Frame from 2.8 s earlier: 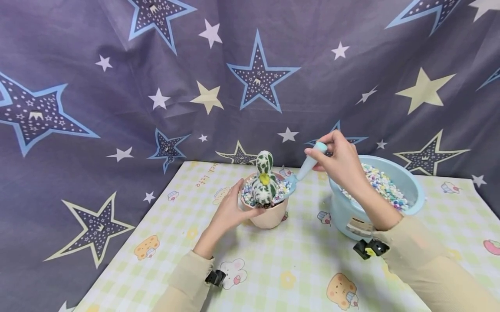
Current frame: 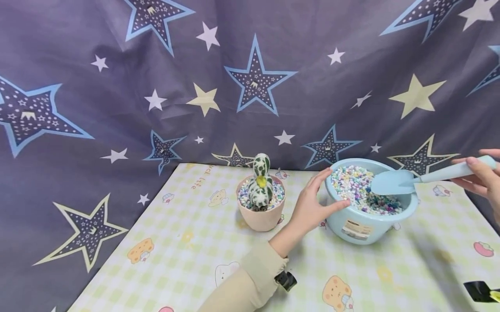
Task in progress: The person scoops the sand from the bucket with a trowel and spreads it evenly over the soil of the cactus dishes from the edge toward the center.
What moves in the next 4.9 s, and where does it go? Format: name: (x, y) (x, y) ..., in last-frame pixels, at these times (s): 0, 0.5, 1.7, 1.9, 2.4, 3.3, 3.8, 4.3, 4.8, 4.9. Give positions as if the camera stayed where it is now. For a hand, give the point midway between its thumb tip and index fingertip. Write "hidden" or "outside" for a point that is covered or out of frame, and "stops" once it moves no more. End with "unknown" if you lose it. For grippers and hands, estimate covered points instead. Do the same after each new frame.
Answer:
light blue plastic trowel: (422, 179) (404, 191) (398, 188) (402, 188) (396, 182) (352, 176) (329, 177) (320, 179) (316, 184) (314, 185)
left hand: (332, 183) (330, 187) (330, 187) (329, 186) (327, 175) (248, 145) (224, 162) (233, 183) (241, 194) (241, 195)
right hand: (458, 154) (433, 175) (434, 178) (441, 180) (436, 175) (385, 165) (358, 163) (342, 163) (332, 167) (331, 168)

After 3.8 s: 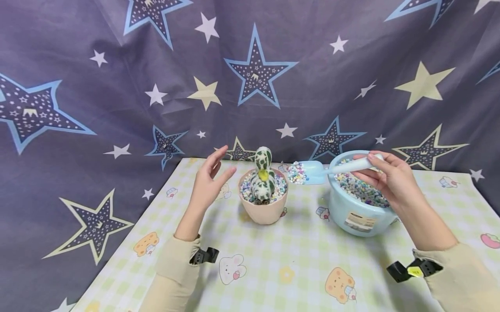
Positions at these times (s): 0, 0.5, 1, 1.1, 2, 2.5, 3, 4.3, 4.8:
light blue plastic trowel: (331, 171) (322, 172) (318, 178) (316, 179) (315, 179) (312, 176) (306, 173) (293, 170) (299, 165)
left hand: (225, 157) (234, 177) (243, 189) stops
right hand: (361, 156) (345, 156) (334, 160) (333, 161) (334, 158) (331, 154) (319, 149) (294, 141) (301, 134)

